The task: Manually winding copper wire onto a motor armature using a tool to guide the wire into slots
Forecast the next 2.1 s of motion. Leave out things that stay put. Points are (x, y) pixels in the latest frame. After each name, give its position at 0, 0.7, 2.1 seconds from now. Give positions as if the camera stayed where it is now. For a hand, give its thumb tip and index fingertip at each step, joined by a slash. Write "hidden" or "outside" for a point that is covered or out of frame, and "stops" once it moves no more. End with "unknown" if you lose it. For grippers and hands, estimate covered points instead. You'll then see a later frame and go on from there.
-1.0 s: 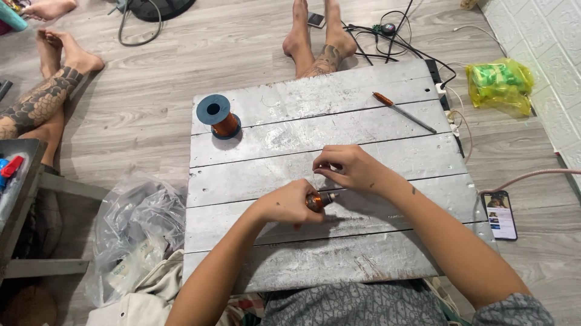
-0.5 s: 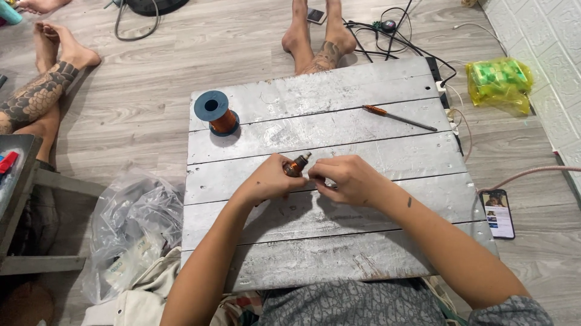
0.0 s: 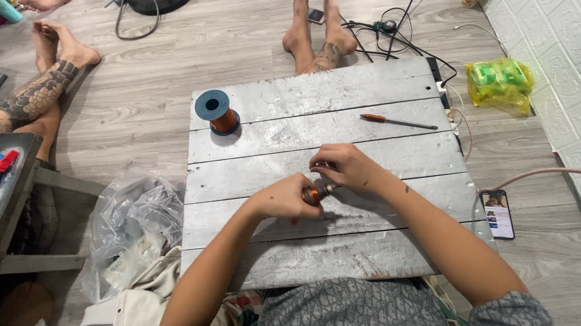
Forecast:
copper-wound motor armature: (315, 192) (293, 165) (304, 186)
thin gray rod wrapped with copper wire: (399, 122) (397, 136) (366, 157)
left hand: (324, 212)/(311, 213) (306, 181)/(292, 188) (305, 207)/(299, 206)

